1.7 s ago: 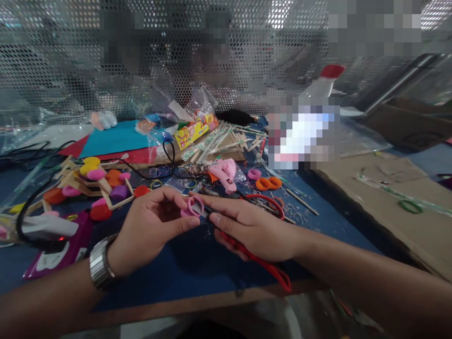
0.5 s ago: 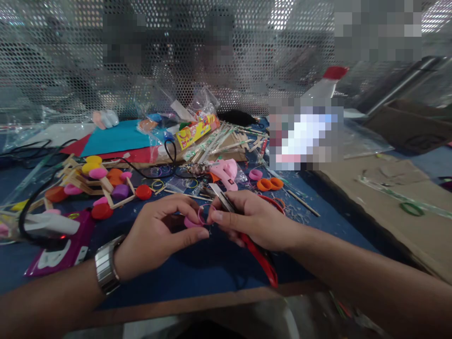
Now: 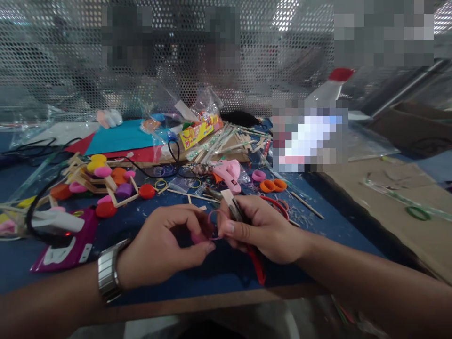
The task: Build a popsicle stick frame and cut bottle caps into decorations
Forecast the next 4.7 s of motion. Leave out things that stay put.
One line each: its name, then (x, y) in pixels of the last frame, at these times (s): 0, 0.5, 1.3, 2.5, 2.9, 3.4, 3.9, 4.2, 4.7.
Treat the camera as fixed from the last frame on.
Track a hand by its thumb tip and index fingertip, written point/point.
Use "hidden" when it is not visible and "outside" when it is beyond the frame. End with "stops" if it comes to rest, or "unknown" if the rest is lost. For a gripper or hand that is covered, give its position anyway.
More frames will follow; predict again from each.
red and black utility knife: (247, 240) (266, 228) (247, 224) (276, 169) (235, 217) (235, 204) (244, 200) (238, 206) (223, 217)
pink bottle cap: (201, 237) (198, 245) (202, 251) stops
pink bottle cap: (258, 175) (258, 175) (258, 175) (250, 167) (204, 219) (190, 196) (187, 201) (180, 203) (181, 206)
orange bottle cap: (267, 186) hidden hidden (274, 186) (221, 232) (220, 217) stops
left hand: (215, 244)/(199, 248) (215, 248)/(197, 255) (181, 202)/(187, 197) (192, 214)/(199, 216) (209, 229)/(208, 208) (193, 200)/(195, 188) (185, 205)/(195, 192) (184, 204)/(188, 198) (189, 210)/(191, 203)
right hand: (217, 227)/(225, 232) (252, 190)/(255, 204) (220, 192)/(213, 192) (261, 173)/(260, 177) (220, 223)/(219, 230) (227, 210)/(219, 211) (222, 203)/(219, 205) (226, 208)/(224, 214) (223, 224)/(200, 208)

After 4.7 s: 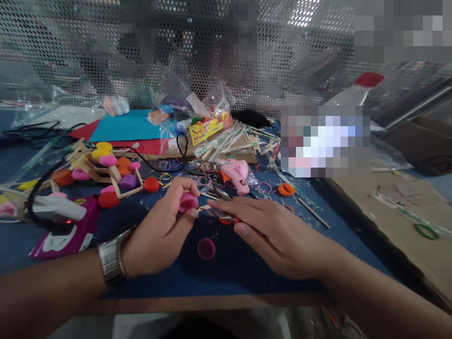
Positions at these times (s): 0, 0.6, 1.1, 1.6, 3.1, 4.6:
red and black utility knife: (232, 218) (229, 228) (228, 229) (229, 231) (225, 227) (227, 226)
pink bottle cap: (188, 202) (196, 214) (194, 216) (190, 218) (191, 216) (188, 215)
left hand: (196, 206)/(198, 200) (219, 229)/(207, 218) (217, 228)/(203, 223) (220, 233)/(199, 227) (224, 238)/(201, 219) (224, 231)/(193, 222)
right hand: (232, 224)/(207, 206) (225, 230)/(205, 216) (223, 232)/(204, 216) (224, 234)/(202, 215) (224, 226)/(204, 217) (224, 227)/(206, 212)

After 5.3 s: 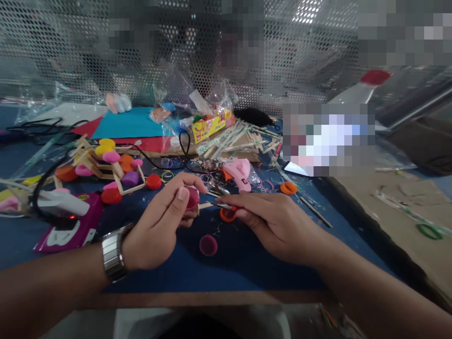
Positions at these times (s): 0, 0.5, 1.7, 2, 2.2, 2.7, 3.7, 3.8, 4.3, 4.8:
red and black utility knife: (237, 210) (238, 222) (259, 244) (259, 244) (258, 245) (272, 246) (274, 247) (272, 246) (266, 251) (261, 242)
pink bottle cap: (191, 198) (190, 201) (197, 206) (197, 207) (198, 209) (200, 211) (200, 210) (200, 210) (201, 211) (202, 202)
left hand: (191, 181)/(204, 195) (216, 209)/(203, 199) (226, 211)/(210, 204) (225, 215)/(210, 204) (226, 217)/(212, 203) (230, 217)/(215, 215) (223, 216)/(216, 214) (223, 216)/(216, 214) (225, 213)/(217, 214) (213, 201)/(214, 199)
right hand: (235, 210)/(218, 202) (228, 209)/(241, 235) (225, 211)/(237, 233) (223, 212)/(231, 234) (223, 211)/(230, 233) (232, 214)/(227, 236) (233, 213)/(232, 234) (232, 212)/(233, 233) (228, 215)/(232, 241) (227, 209)/(240, 235)

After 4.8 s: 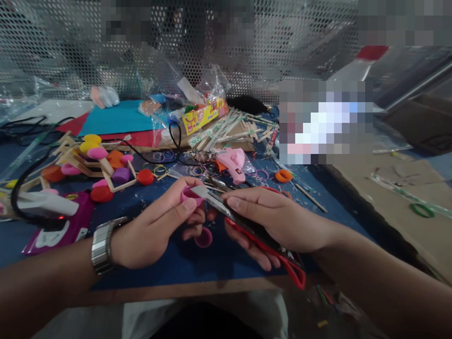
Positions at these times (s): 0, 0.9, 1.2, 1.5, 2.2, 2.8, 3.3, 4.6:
red and black utility knife: (252, 232) (245, 235) (241, 235) (243, 235) (239, 232) (243, 229) (240, 233) (246, 227)
pink bottle cap: (191, 196) (191, 194) (188, 192) (185, 188) (188, 187) (186, 178) (191, 182) (188, 177)
left hand: (202, 194)/(205, 192) (204, 193)/(207, 192) (202, 190)/(207, 191) (195, 187)/(201, 188) (194, 190)/(204, 175) (194, 179)/(200, 176) (200, 185)/(200, 176) (196, 174)/(197, 174)
right hand: (218, 201)/(232, 227) (212, 202)/(223, 231) (212, 202)/(223, 234) (212, 201)/(213, 226) (210, 200)/(218, 223) (215, 195)/(207, 213) (211, 198)/(211, 220) (218, 194)/(213, 214)

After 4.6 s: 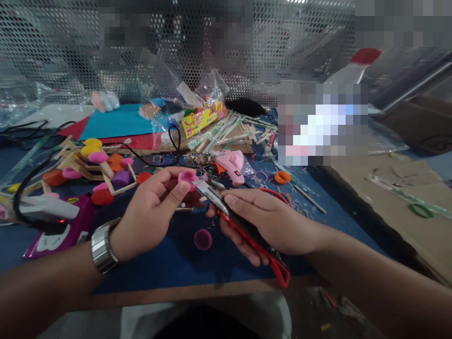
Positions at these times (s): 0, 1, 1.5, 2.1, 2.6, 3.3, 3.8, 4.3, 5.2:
pink bottle cap: (188, 180) (190, 186) (190, 186) (192, 187) (193, 185) (191, 181) (195, 188) stops
left hand: (195, 177)/(196, 177) (203, 188)/(194, 180) (203, 187)/(194, 180) (207, 194)/(191, 182) (203, 189)/(195, 178) (199, 182)/(193, 174) (205, 191)/(195, 182) (206, 193)/(191, 182) (202, 182)/(193, 176)
right hand: (218, 197)/(213, 216) (215, 199)/(203, 214) (217, 199)/(201, 212) (214, 198)/(198, 211) (218, 197)/(206, 213) (221, 198)/(214, 217) (217, 200)/(208, 217) (213, 199)/(201, 215) (217, 196)/(202, 211)

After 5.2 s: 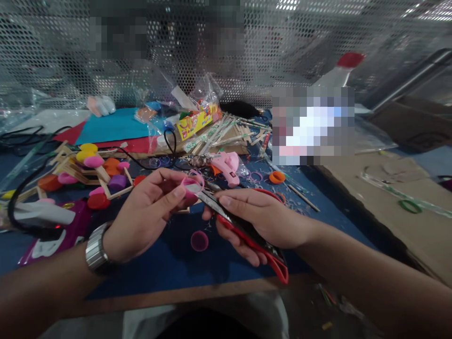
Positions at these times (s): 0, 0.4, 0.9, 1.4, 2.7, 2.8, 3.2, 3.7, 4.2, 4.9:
left hand: (196, 185)/(188, 178) (197, 191)/(186, 182) (196, 190)/(183, 181) (196, 193)/(182, 182) (198, 190)/(189, 176) (198, 191)/(187, 175) (197, 193)/(181, 180) (197, 196)/(181, 182) stops
right hand: (211, 198)/(198, 213) (212, 199)/(196, 215) (212, 200)/(195, 212) (213, 202)/(203, 220) (217, 197)/(204, 213) (216, 198)/(201, 214) (215, 199)/(202, 216) (215, 198)/(209, 220) (210, 201)/(195, 218) (213, 196)/(195, 208)

